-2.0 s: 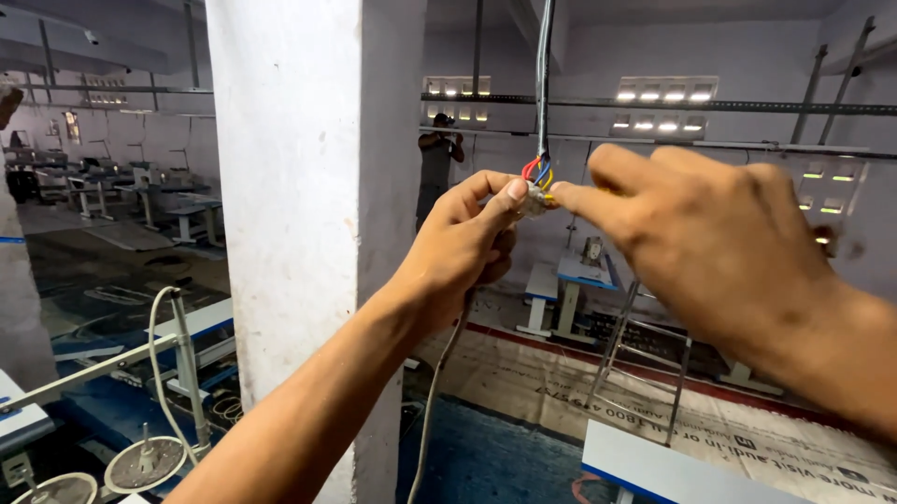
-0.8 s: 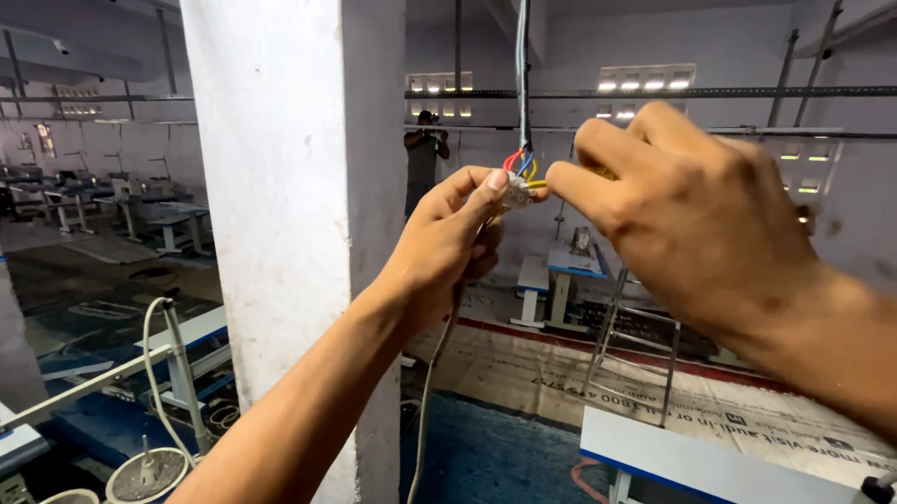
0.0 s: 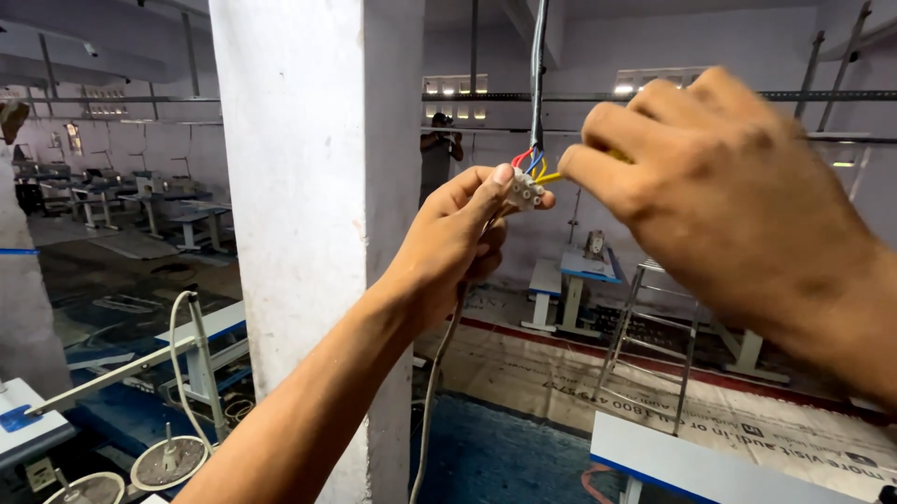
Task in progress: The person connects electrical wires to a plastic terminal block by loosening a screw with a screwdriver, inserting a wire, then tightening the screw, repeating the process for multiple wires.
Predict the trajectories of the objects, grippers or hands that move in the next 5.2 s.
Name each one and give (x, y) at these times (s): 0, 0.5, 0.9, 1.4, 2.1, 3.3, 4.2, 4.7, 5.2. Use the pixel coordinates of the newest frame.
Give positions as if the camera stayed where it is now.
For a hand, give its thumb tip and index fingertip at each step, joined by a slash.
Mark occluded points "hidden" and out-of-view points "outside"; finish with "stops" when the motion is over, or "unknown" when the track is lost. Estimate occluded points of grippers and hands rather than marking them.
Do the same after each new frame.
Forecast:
yellow screwdriver: (611, 157) (596, 124) (622, 76) (648, 14) (666, 12) outside (629, 48) (622, 41) (623, 58)
white plastic terminal block: (524, 190) (542, 172) (549, 136) (572, 89) (572, 104) (631, 72) (575, 139) (568, 128) (568, 142)
light grey power cord with three wire ends: (436, 367) (437, 363) (422, 361) (405, 357) hidden hidden (483, 371) (478, 370) (473, 368)
dark cable with red, blue and yellow wires: (537, 91) (542, 66) (537, 41) outside outside outside outside outside outside
left hand: (501, 164)/(518, 193) (513, 141)/(527, 181) (520, 83)/(550, 140) (524, 28)/(558, 113) (563, 177)/(475, 4) (605, 119)/(583, 3) (467, 383)/(452, 330) unknown
right hand: (612, 173)/(598, 160) (559, 142)/(552, 137) (581, 122)/(567, 104) (590, 74)/(568, 75) (607, 86)/(576, 76) (657, 57)/(639, 40) (594, 132)/(574, 129) (593, 126)/(574, 118) (591, 136)/(579, 129)

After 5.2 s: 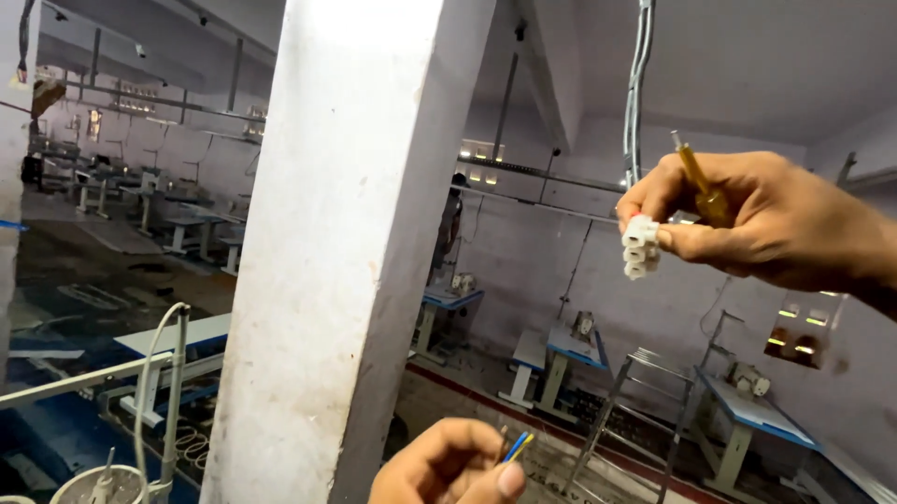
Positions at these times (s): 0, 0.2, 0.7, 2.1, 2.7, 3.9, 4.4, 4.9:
yellow screwdriver: (704, 189) (708, 184) (720, 162) (696, 168) (689, 172) (681, 171) (663, 176) (673, 181)
white plastic terminal block: (641, 248) (645, 245) (655, 223) (629, 224) (615, 224) (607, 222) (596, 226) (594, 221)
light grey power cord with three wire ends: (516, 448) (538, 414) (592, 308) outside outside outside outside outside
dark cable with red, blue and yellow wires: (634, 105) (634, 112) (631, 146) (622, 149) stops
left hand: (516, 471)/(505, 450) (537, 439)/(530, 432) (599, 323)/(583, 320) (611, 247)/(577, 322) (602, 239)/(589, 285) (573, 247)/(578, 251) (564, 245)/(568, 240) (563, 235)/(565, 224)
right hand: (664, 248)/(653, 239) (668, 245)/(655, 232) (665, 213)/(664, 213) (646, 214)/(641, 213) (639, 219)/(633, 215) (627, 218)/(623, 213) (623, 223)/(615, 217) (625, 228)/(607, 215)

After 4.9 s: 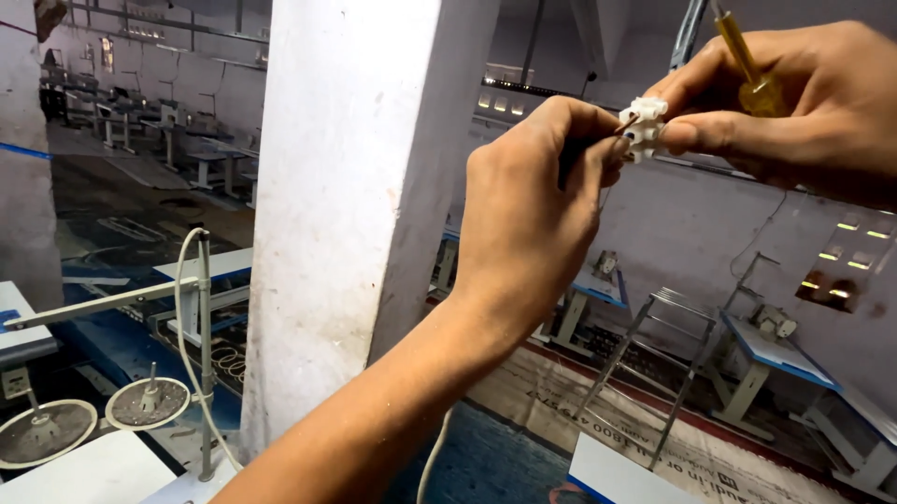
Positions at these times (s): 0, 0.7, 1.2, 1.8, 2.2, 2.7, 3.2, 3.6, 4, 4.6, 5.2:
yellow screwdriver: (751, 73) (723, 91) (720, 105) (876, 184) (793, 234) (733, 216) (705, 202) (656, 197) (661, 196) (681, 211) (649, 195)
white plastic terminal block: (643, 129) (637, 147) (632, 174) (630, 182) (630, 180) (624, 181) stops
light grey power cord with three wire ends: (443, 431) (445, 399) (466, 364) (483, 354) (494, 349) (485, 356) (482, 363) stops
dark cable with red, blue and yellow wires: (687, 36) (687, 44) (722, 16) (711, 50) (709, 42) (700, 45) (688, 49) (683, 50) (676, 51) stops
left hand: (610, 137)/(614, 124) (619, 159)/(601, 150) (628, 197)/(663, 125) (615, 202)/(644, 146) (621, 206)/(620, 177) (616, 207)/(629, 167) (604, 208)/(608, 189) (610, 206)/(619, 175) (605, 206)/(610, 185) (612, 207)/(620, 180) (612, 203)/(616, 183)
right hand: (682, 135)/(660, 122) (666, 153)/(652, 142) (657, 173)/(688, 155) (842, 142)/(822, 135) (736, 254)/(726, 204) (715, 251)/(700, 206) (744, 243)/(724, 216) (692, 230)/(719, 218) (698, 228)/(723, 213) (676, 220)/(709, 210) (688, 202)/(698, 208)

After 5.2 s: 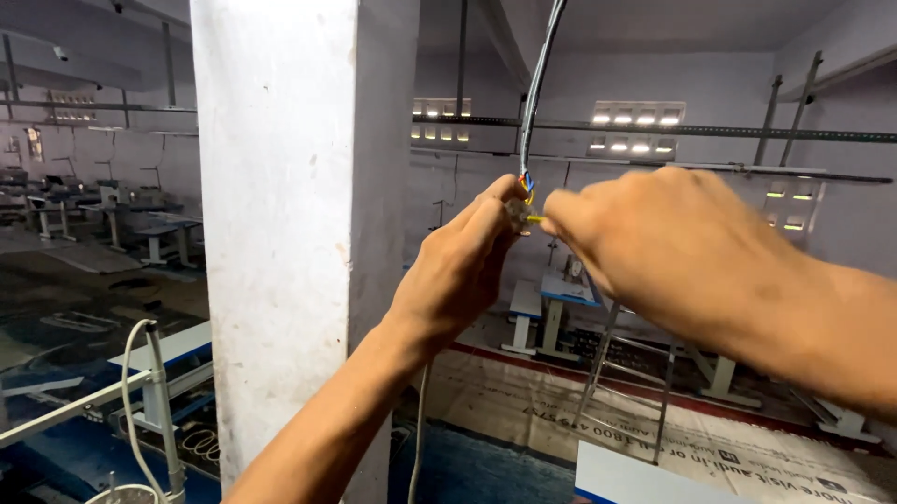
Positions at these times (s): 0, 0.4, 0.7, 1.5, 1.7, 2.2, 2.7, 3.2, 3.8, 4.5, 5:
yellow screwdriver: (540, 218) (561, 215) (576, 213) (537, 206) (545, 218) (547, 217) (541, 215) (568, 222) (543, 218) (552, 228) (541, 222)
light grey power cord with three wire ends: (422, 398) (420, 398) (426, 395) (431, 388) (429, 391) (428, 391) (426, 392) (432, 393) (444, 400) (446, 424) (444, 429)
dark cable with red, blue and yellow wires: (533, 98) (533, 104) (537, 110) (539, 111) (540, 115) (536, 110) (535, 113) (535, 114) (535, 122) (531, 131) (530, 132)
left hand: (513, 229)/(511, 212) (514, 232)/(518, 203) (517, 233)/(518, 208) (518, 235)/(518, 200) (518, 235)/(516, 207) (518, 231)/(512, 214) (518, 230)/(520, 200) (517, 233)/(500, 228) (521, 241)/(514, 185) stops
right hand: (571, 220)/(583, 223) (600, 229)/(585, 202) (606, 213)/(607, 212) (595, 217)/(608, 209) (581, 224)/(598, 216) (556, 218)/(580, 225) (583, 234)/(584, 217) (572, 234)/(575, 209) (609, 232)/(600, 218) (564, 226)/(564, 237) (581, 248)/(574, 227)

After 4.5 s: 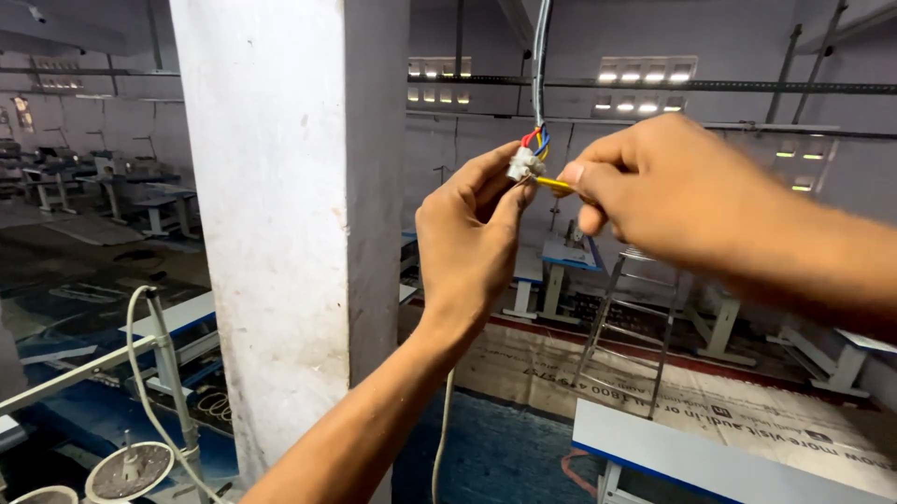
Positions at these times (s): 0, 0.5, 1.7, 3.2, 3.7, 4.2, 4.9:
yellow screwdriver: (561, 185) (549, 179) (552, 178) (628, 142) (593, 139) (582, 152) (600, 124)
white plastic terminal block: (526, 167) (524, 164) (527, 165) (522, 160) (515, 162) (508, 157) (525, 137)
light grey power cord with three wire ends: (448, 392) (446, 397) (445, 394) (441, 376) (421, 388) (409, 422) (408, 409)
dark cable with red, blue and yellow wires: (538, 76) (536, 77) (545, 84) (536, 67) (535, 84) (521, 114) (527, 90)
left hand: (526, 184)/(520, 138) (524, 182)/(520, 138) (527, 184)/(523, 144) (516, 182)/(511, 150) (499, 184)/(486, 150) (494, 184)/(476, 126) (504, 166)/(494, 96)
right hand: (573, 181)/(573, 195) (592, 205)/(584, 183) (622, 209)/(603, 179) (584, 157)/(607, 196) (538, 138)/(564, 133) (529, 128)/(543, 133) (549, 98)/(562, 105)

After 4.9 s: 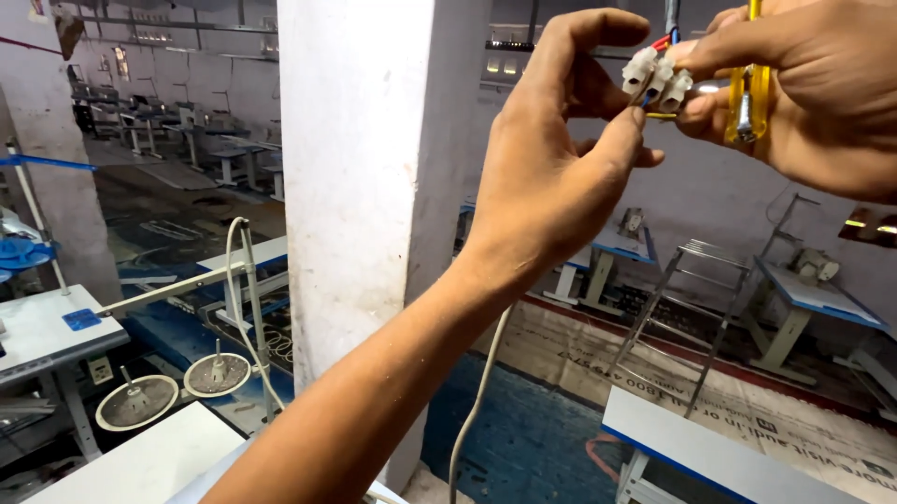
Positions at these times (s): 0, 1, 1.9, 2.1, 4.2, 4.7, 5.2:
yellow screwdriver: (750, 70) (684, 118) (664, 105) (697, 126) hidden hidden (699, 110)
white plastic terminal block: (656, 80) (599, 102) (607, 99) (606, 96) (613, 86) (624, 81) (635, 76)
light grey power cord with three wire ends: (488, 367) (505, 283) (510, 289) (509, 289) (485, 319) (504, 324) (491, 332)
dark cable with red, blue and yellow wires: (671, 20) outside outside outside outside outside outside
left hand: (634, 108)/(637, 21) (610, 123)/(614, 92) (625, 119)/(623, 89) (626, 119)/(624, 90) (615, 106)/(611, 81) (617, 132)/(607, 134) (643, 102)/(638, 67)
right hand: (688, 37)/(703, 45) (687, 157)/(662, 105) (696, 158)/(679, 101) (701, 164)/(679, 112) unknown

